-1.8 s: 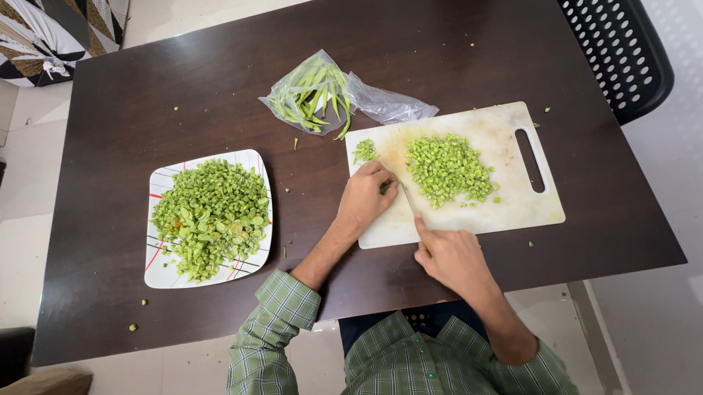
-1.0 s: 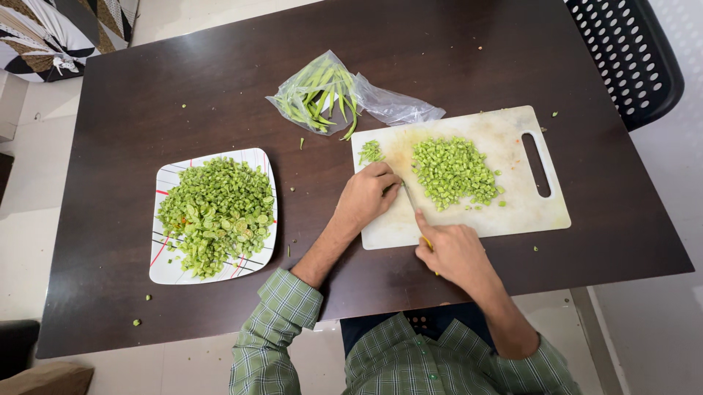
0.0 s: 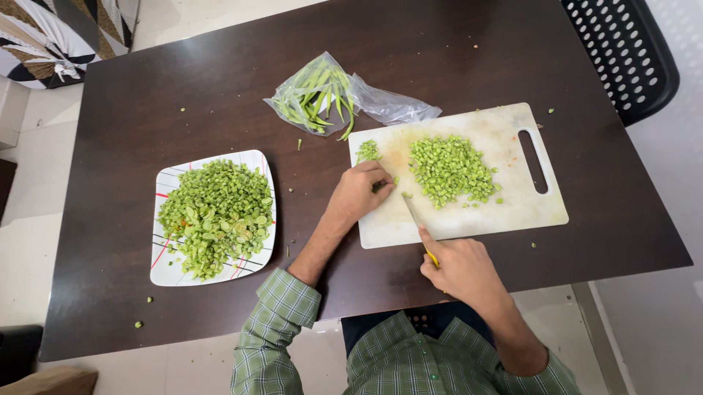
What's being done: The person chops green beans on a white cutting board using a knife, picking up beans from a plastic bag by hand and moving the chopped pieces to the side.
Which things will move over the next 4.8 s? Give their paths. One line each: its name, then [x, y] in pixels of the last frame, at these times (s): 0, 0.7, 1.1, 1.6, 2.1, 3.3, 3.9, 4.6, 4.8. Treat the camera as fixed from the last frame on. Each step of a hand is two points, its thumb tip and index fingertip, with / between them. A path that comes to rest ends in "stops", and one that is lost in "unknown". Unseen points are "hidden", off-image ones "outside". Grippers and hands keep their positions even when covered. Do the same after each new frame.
yellow-handled knife: [423, 235] [414, 223] [413, 220] [411, 225] [404, 217] [409, 221] [421, 210] [409, 214] [408, 215]
left hand: [390, 185]/[389, 180] [388, 186]/[389, 179] [384, 189]/[385, 183] [383, 187]/[382, 181] [381, 189]/[382, 183] [379, 188]/[378, 183] [376, 190]/[378, 183] [381, 187]/[380, 181] [381, 187]/[381, 180]
right hand: [426, 259]/[420, 230] [417, 251]/[413, 221] [416, 242]/[411, 216] [416, 255]/[411, 226] [406, 239]/[401, 212] [413, 243]/[407, 216] [423, 225]/[419, 200] [414, 234]/[408, 207] [412, 234]/[405, 209]

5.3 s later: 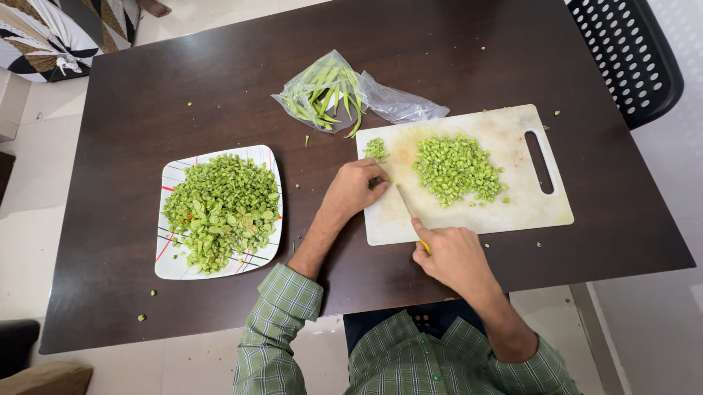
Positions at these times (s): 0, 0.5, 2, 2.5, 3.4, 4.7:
yellow-handled knife: [417, 225] [409, 213] [407, 215] [409, 220] [399, 214] [428, 208]
right hand: [419, 246]/[413, 221] [412, 234]/[405, 208] [408, 234]/[403, 208] [412, 243]/[407, 216] [401, 234]/[395, 209] [428, 228]/[427, 200]

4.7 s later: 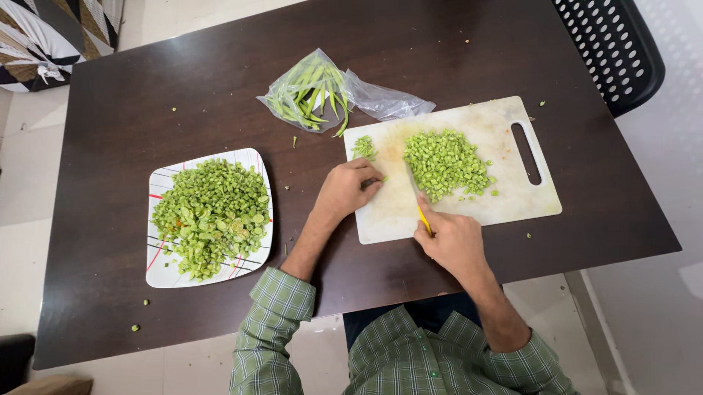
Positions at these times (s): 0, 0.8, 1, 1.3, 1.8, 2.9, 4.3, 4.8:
yellow-handled knife: [420, 204] [413, 220] [406, 215] [409, 222] [404, 217] [411, 224] [400, 218] [406, 230]
left hand: [379, 186]/[380, 179] [383, 184]/[380, 178] [383, 186]/[380, 179] [379, 185]/[379, 179] [378, 190]/[376, 184] [376, 187]/[377, 181] [367, 187]/[372, 169] [368, 186]/[374, 163]
right hand: [420, 224]/[418, 196] [416, 244]/[410, 219] [408, 234]/[401, 210] [412, 244]/[406, 220] [408, 238]/[402, 215] [414, 248]/[409, 222] [404, 239]/[398, 213] [411, 255]/[404, 226]

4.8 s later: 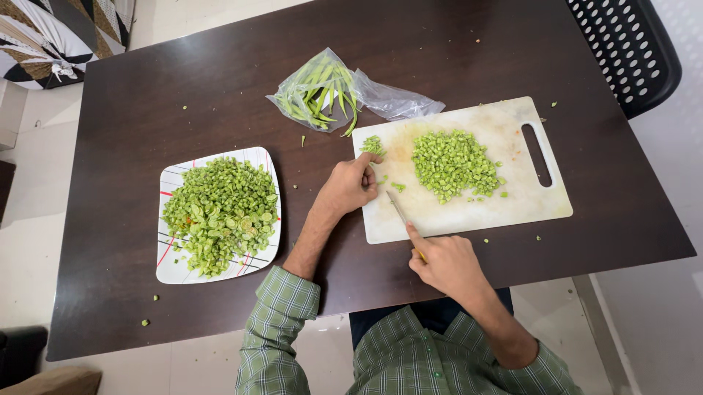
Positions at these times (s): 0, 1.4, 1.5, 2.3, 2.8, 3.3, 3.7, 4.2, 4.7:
yellow-handled knife: [410, 229] [429, 197] [439, 193] [450, 194] stops
long green bean: hidden hidden hidden hidden hidden hidden hidden [309, 101] [318, 122]
left hand: [372, 185]/[378, 162] [368, 187]/[374, 173] [368, 183]/[373, 174] [401, 173]/[409, 159] [416, 181]/[436, 156] [408, 172]/[410, 165] [322, 115]/[318, 107] [309, 94]/[309, 92] [309, 95]/[304, 95]
right hand: [414, 255]/[408, 226] [432, 214]/[428, 189] [440, 213]/[439, 186] [451, 215]/[454, 187] [454, 216]/[458, 187] stops

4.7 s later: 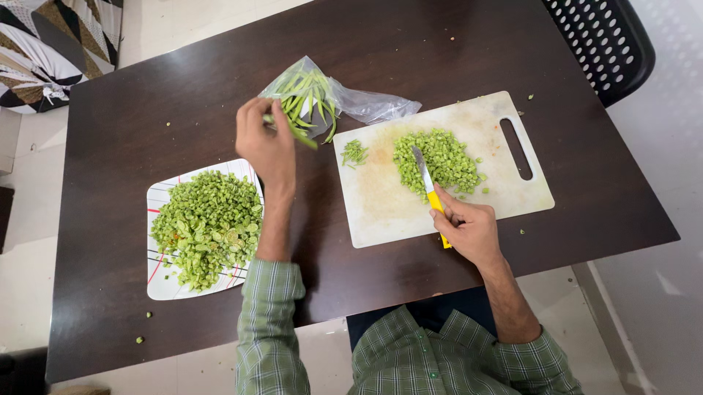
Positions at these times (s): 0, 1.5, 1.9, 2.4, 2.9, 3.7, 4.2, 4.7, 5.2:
yellow-handled knife: [431, 193] [404, 215] [399, 209] [400, 217] [410, 225] [403, 221] [397, 218] [393, 220] [404, 230]
long green bean: [290, 131] [345, 182] [344, 180] [344, 180] [343, 187] [342, 184] [341, 185] [341, 189] [347, 192]
left hand: [278, 105]/[274, 105] [374, 190]/[373, 182] [372, 190]/[374, 182] [370, 189]/[373, 180] [371, 191]/[370, 182] [366, 192]/[367, 183] stops
right hand: [435, 213]/[438, 185] [410, 233]/[400, 207] [403, 229]/[394, 204] [403, 233]/[395, 209] [413, 245]/[406, 219] [406, 239]/[399, 212] [400, 239]/[395, 212] [395, 237]/[389, 212] [406, 248]/[402, 223]

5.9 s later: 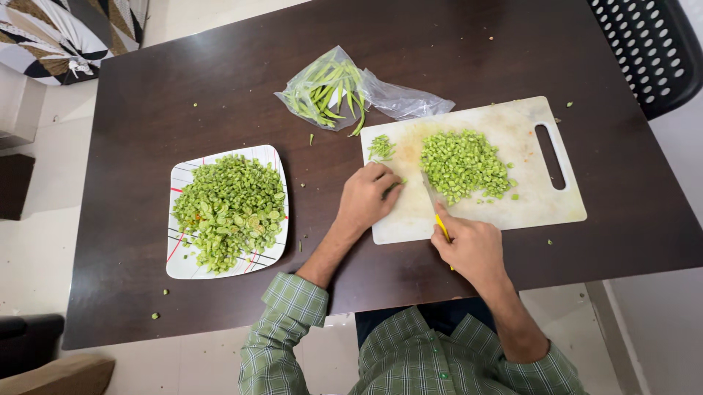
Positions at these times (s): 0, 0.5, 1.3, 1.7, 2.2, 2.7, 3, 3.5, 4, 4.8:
yellow-handled knife: [437, 215] [425, 221] [424, 212] [433, 228] [416, 211] [425, 221] [416, 212] [441, 218] [432, 220] [434, 223]
right hand: [437, 227]/[435, 204] [426, 236]/[424, 212] [426, 230]/[420, 205] [434, 243]/[429, 220] [418, 227]/[414, 203] [425, 238]/[421, 213] [416, 230]/[414, 202] [440, 231]/[437, 205] [433, 233]/[429, 208] [433, 235]/[429, 211]

